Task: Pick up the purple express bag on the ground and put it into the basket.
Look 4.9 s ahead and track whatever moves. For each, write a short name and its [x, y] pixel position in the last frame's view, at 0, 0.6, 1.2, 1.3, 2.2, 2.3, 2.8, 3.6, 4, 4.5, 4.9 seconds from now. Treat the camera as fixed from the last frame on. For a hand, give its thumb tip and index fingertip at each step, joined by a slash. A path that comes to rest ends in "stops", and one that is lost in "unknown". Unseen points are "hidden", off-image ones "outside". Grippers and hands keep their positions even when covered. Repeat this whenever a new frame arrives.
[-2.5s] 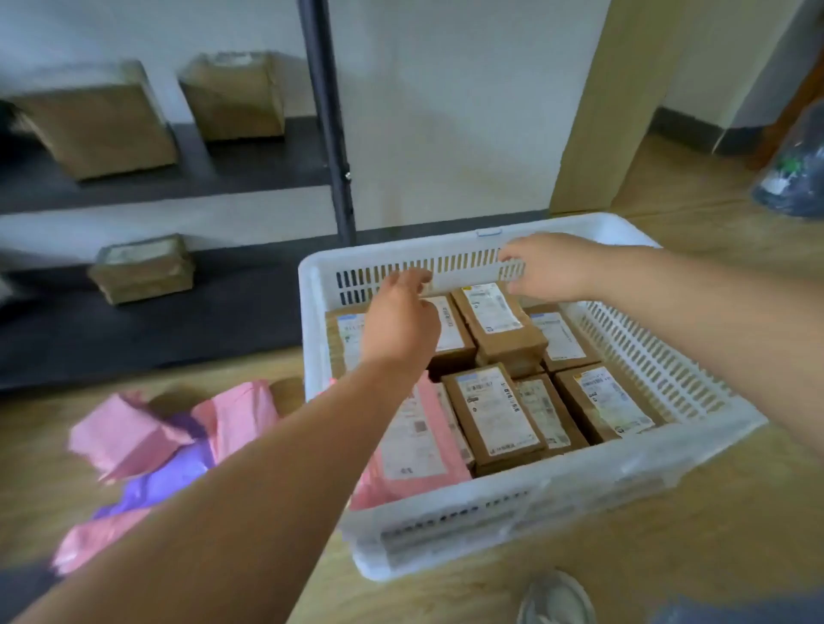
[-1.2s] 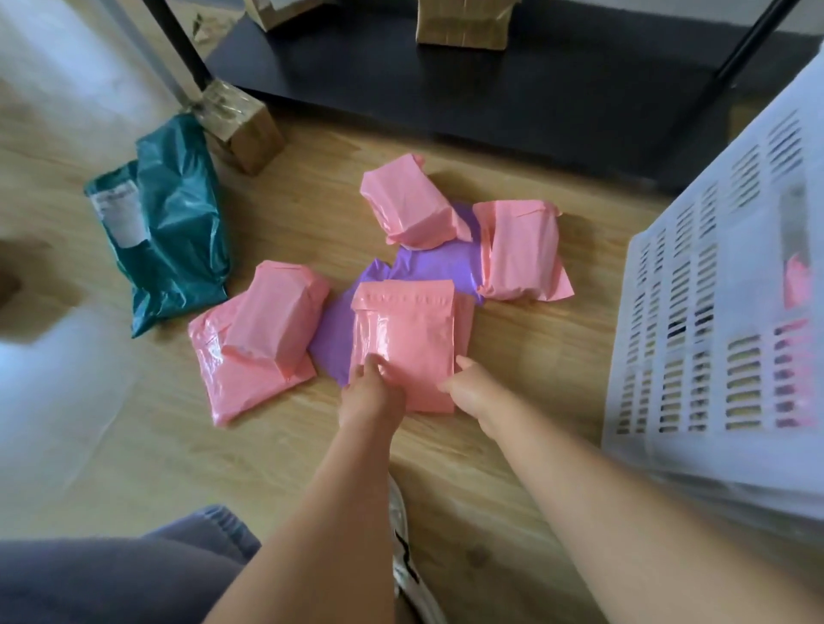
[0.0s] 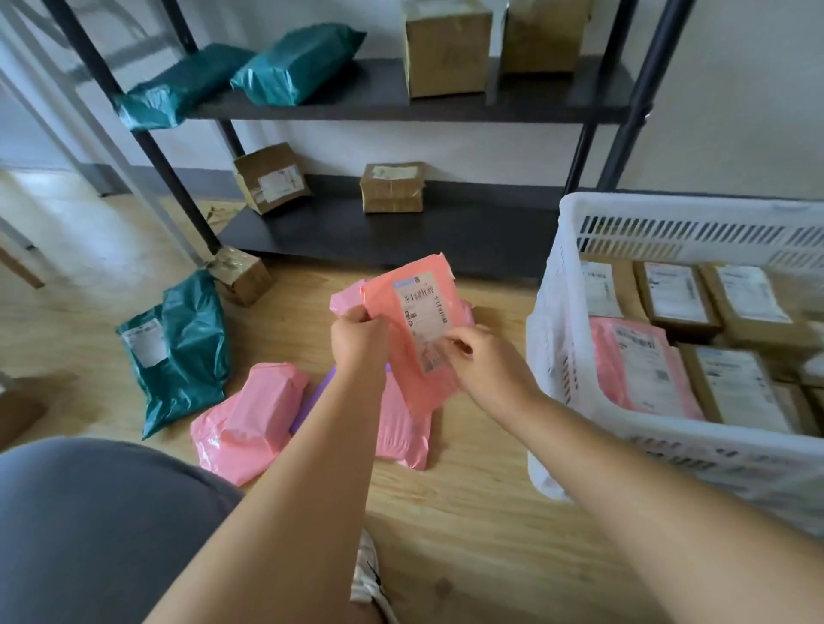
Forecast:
flat pink express bag with orange writing on label: [418, 328] [522, 280] [737, 300] [757, 323] [730, 382] [729, 384] stops
pink express bag with yellow-cornered label: [402, 428] [402, 428] [402, 428] [402, 428] [402, 428] [402, 428] [402, 428] [402, 428] [402, 412] [416, 409] [432, 382]
left hand: [381, 337]/[392, 327] [458, 268]/[472, 265] [676, 297]/[649, 262] [698, 315]/[678, 282] [618, 396]/[643, 378] [616, 395]/[641, 379] [605, 307]/[620, 280] [355, 454]/[353, 425] [369, 462]/[372, 430] [390, 444]/[391, 431] [410, 376]/[410, 381]
right hand: [435, 341]/[433, 342] [590, 272]/[591, 289] [817, 312]/[813, 309] outside [742, 433]/[701, 399] [752, 437]/[710, 413] [711, 330]/[688, 329] [423, 460]/[439, 440] [421, 467]/[419, 450] [431, 460]/[433, 431] [449, 397]/[448, 398]

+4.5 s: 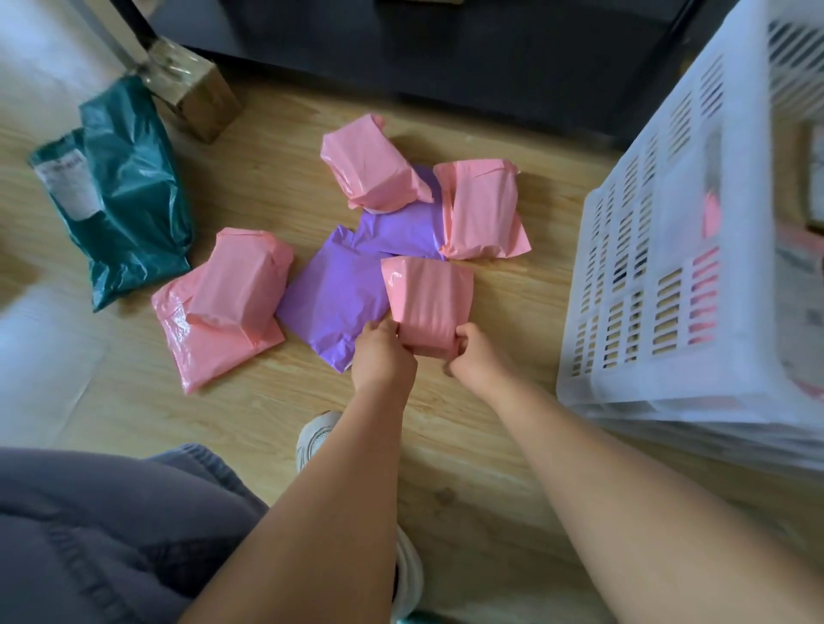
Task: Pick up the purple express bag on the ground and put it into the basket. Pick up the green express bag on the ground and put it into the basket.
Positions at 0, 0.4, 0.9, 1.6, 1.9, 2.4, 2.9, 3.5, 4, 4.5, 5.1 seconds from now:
pink express bag with yellow-cornered label: [429, 302] [463, 289] [592, 285] outside outside outside outside outside outside outside outside
left hand: [397, 348]/[398, 331] [434, 275]/[432, 280] [555, 171]/[504, 235] outside outside outside outside outside outside outside [747, 141]/[792, 82]
right hand: [446, 372]/[449, 335] [488, 311]/[486, 312] [763, 148]/[727, 213] outside outside outside outside outside unknown

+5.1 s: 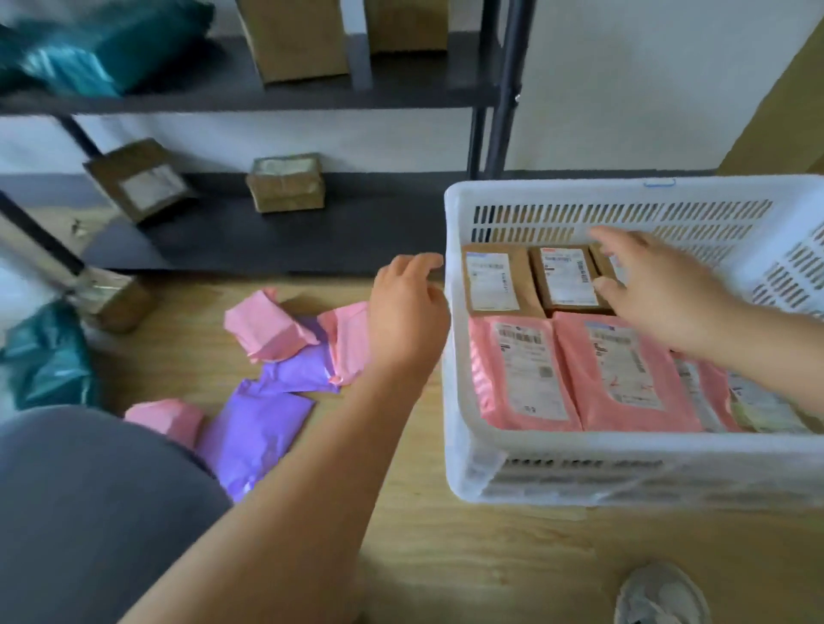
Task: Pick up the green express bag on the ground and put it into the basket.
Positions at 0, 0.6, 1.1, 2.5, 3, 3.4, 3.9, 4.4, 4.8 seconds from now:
small pink express bag with white label: [348, 340] [348, 340] [350, 339] [343, 306] [425, 252] [443, 278] [473, 250] [587, 194] [737, 225]
left hand: [422, 288]/[436, 256] [305, 385]/[309, 382] [333, 384]/[328, 372] [304, 268]/[315, 267] [355, 237]/[357, 231] [394, 241]/[407, 248] [415, 224]/[414, 215] [565, 239]/[564, 247] [700, 256]/[693, 258]
right hand: [601, 279]/[587, 230] [385, 377]/[386, 351] [393, 362]/[396, 351] [353, 303]/[371, 286] [473, 232]/[472, 209] [493, 210]/[475, 184] [523, 205]/[500, 214] [641, 196]/[632, 185] [770, 212]/[799, 217]

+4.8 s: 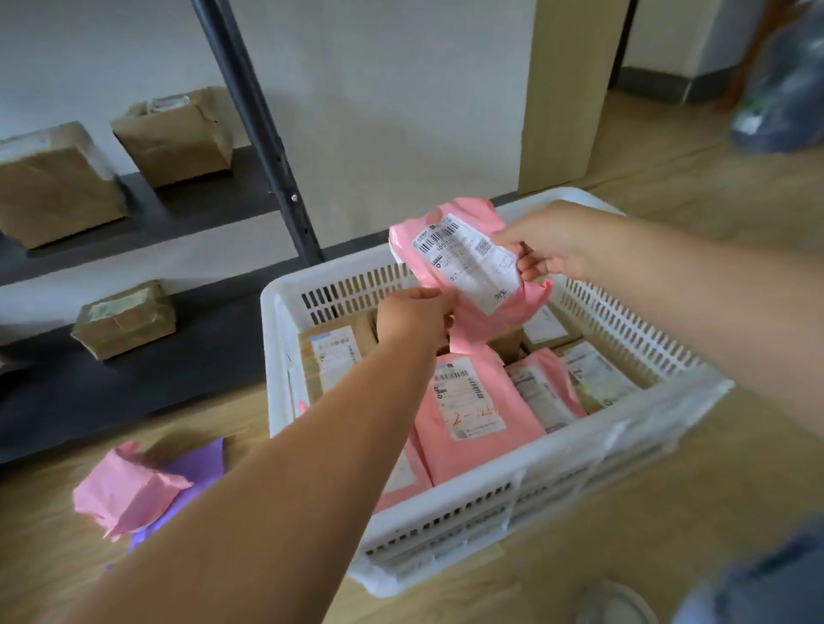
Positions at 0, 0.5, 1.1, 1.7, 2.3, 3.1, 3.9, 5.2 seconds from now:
small pink express bag with white label: [470, 268] [579, 353] [553, 394] stops
purple express bag: [137, 593] [137, 593] [137, 593] [137, 593] [137, 593] outside [145, 552] [180, 411]
left hand: [457, 299]/[453, 303] [551, 370]/[559, 369] [536, 403]/[532, 393] [454, 364]/[456, 338] [125, 584]/[132, 560] outside [99, 581]/[122, 560] [154, 403]/[151, 392]
right hand: [494, 248]/[508, 249] [614, 343]/[617, 342] [573, 392]/[559, 372] [542, 332]/[511, 317] [186, 465]/[180, 440] [224, 564]/[225, 546] [191, 517]/[178, 498] [202, 324]/[207, 336]

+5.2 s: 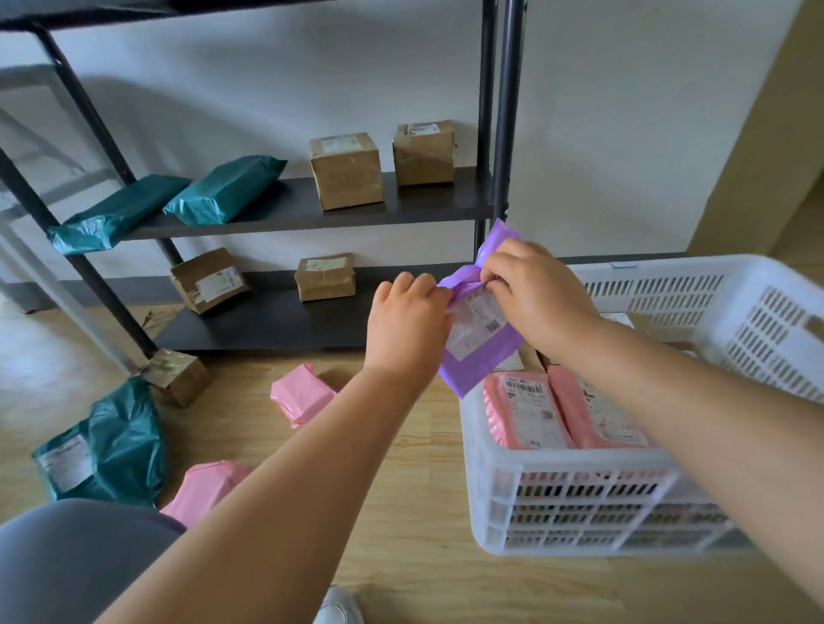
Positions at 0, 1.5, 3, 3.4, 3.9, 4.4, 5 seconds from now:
purple express bag: [478, 319] [790, 389] [759, 418] stops
boxy pink express bag: [303, 394] [303, 394] [303, 394] [303, 394] [303, 394] [315, 390] [361, 358]
left hand: [439, 316]/[439, 309] [760, 408]/[766, 405] [459, 318]/[458, 286] [310, 403]/[304, 375] [294, 425]/[286, 409] [305, 404]/[308, 402] [319, 337]/[320, 346]
right hand: [496, 272]/[490, 282] outside [543, 266]/[530, 270] [398, 335]/[387, 335] [344, 398]/[345, 391] [351, 402]/[347, 400] [373, 342]/[375, 336]

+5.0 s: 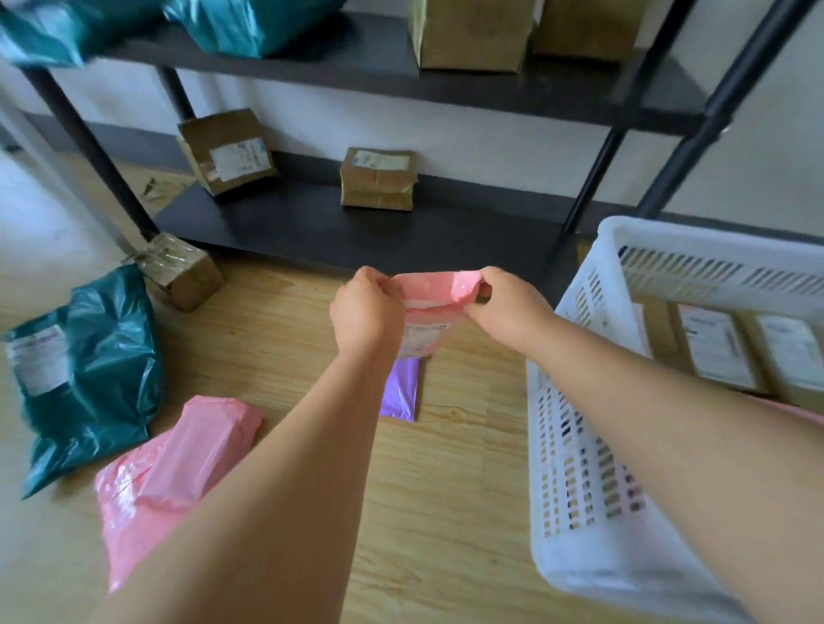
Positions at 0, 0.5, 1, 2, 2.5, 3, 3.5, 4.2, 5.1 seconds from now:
boxy pink express bag: [429, 309] [527, 332] [687, 325] outside outside outside outside outside hidden
left hand: [387, 276]/[384, 286] [463, 262]/[463, 305] [655, 250]/[643, 325] outside outside outside outside [817, 320]/outside [324, 413]/[320, 394]
right hand: [468, 300]/[467, 289] [589, 294]/[611, 231] [807, 301]/[788, 313] outside outside outside outside outside [419, 396]/[412, 383]

